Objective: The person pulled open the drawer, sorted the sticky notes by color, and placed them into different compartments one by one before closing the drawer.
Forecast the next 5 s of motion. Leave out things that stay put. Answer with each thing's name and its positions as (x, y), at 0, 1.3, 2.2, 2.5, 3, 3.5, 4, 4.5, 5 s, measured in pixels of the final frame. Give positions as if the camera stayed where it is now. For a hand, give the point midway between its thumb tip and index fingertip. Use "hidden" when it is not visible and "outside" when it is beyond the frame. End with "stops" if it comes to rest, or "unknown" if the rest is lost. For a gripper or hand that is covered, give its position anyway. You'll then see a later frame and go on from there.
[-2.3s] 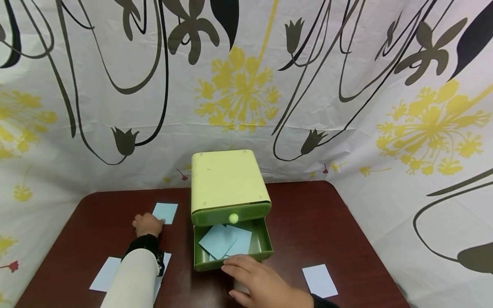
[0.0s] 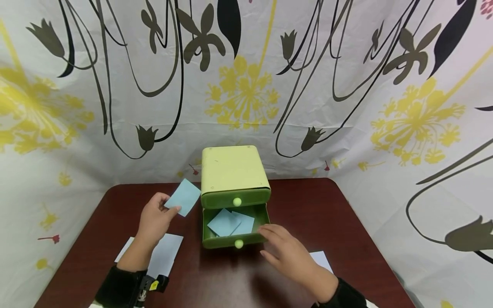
light blue sticky note: (183, 197) (251, 226) (244, 222) (242, 222) stops
left hand: (177, 206) (245, 226) (240, 221) (237, 219) (232, 218) (220, 219) (191, 209) (188, 185) (196, 182)

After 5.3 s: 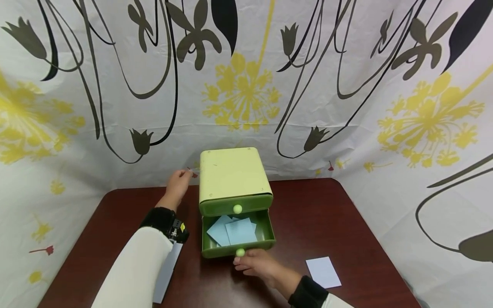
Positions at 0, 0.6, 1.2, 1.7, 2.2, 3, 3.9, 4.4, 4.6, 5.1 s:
green drawer with round knob: (238, 239) (238, 238) (238, 234) (236, 228) (235, 223) (234, 220) stops
left hand: (193, 173) (199, 157) (203, 155) (203, 155) (202, 155) (202, 155) (202, 156) (195, 173) (194, 187) (202, 216)
right hand: (238, 265) (237, 258) (237, 250) (236, 238) (236, 230) (235, 226) (235, 228) (246, 238) (247, 241) (241, 240)

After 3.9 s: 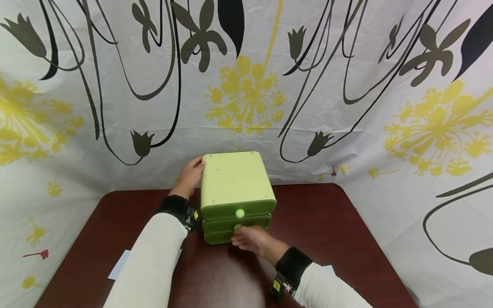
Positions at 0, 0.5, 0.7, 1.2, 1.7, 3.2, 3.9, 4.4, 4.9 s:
green drawer with round knob: (233, 238) (233, 238) (233, 238) (233, 238) (236, 236) (237, 246) (239, 255) stops
left hand: (204, 159) (197, 177) (195, 191) (203, 220) (207, 221) (211, 221) (210, 220) (210, 220) (208, 224)
right hand: (237, 234) (247, 244) (249, 247) (242, 246) (236, 243) (236, 259) (239, 277) (240, 282) (241, 286)

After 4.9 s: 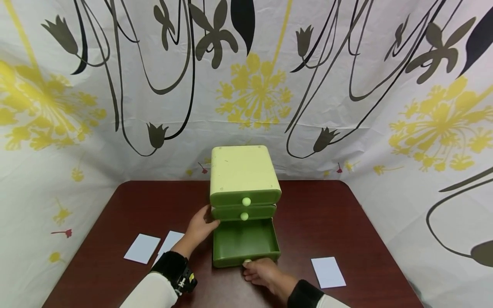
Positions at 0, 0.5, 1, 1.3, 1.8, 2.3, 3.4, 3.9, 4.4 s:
pale lavender sticky note: (328, 272) (328, 272) (328, 272) (328, 272) (328, 272) (326, 269) (326, 269) (324, 266) (299, 243)
left hand: (217, 213) (190, 223) (194, 240) (211, 244) (249, 251) (269, 261) (265, 261) (261, 261) (252, 261)
right hand: (247, 271) (262, 275) (289, 262) (308, 255) (329, 255) (330, 262) (332, 265) (331, 258) (308, 234)

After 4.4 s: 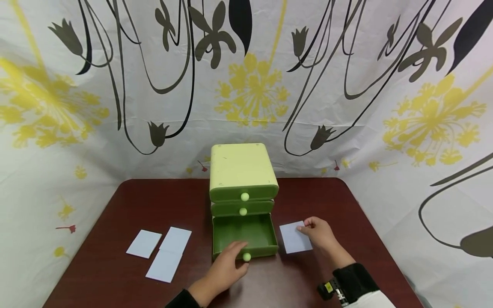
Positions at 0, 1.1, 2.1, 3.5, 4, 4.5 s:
pale lavender sticky note: (296, 237) (249, 233) (241, 238) (246, 238) stops
left hand: (251, 255) (219, 259) (189, 247) (166, 263) (166, 261) (164, 259)
right hand: (305, 229) (260, 224) (253, 226) (208, 260) (211, 259) (223, 248)

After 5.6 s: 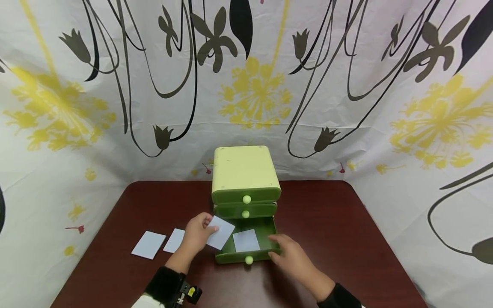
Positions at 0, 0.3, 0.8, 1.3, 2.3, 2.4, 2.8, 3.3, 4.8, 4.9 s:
pale lavender sticky note: (219, 233) (237, 234) (243, 240) (241, 238) (234, 239) stops
left hand: (217, 226) (236, 227) (242, 238) (237, 236) (203, 231) (195, 232) (180, 236) (181, 240) stops
right hand: (271, 247) (276, 250) (278, 252) (277, 253) (255, 252) (249, 254) (223, 264) (210, 272) (220, 268) (221, 267)

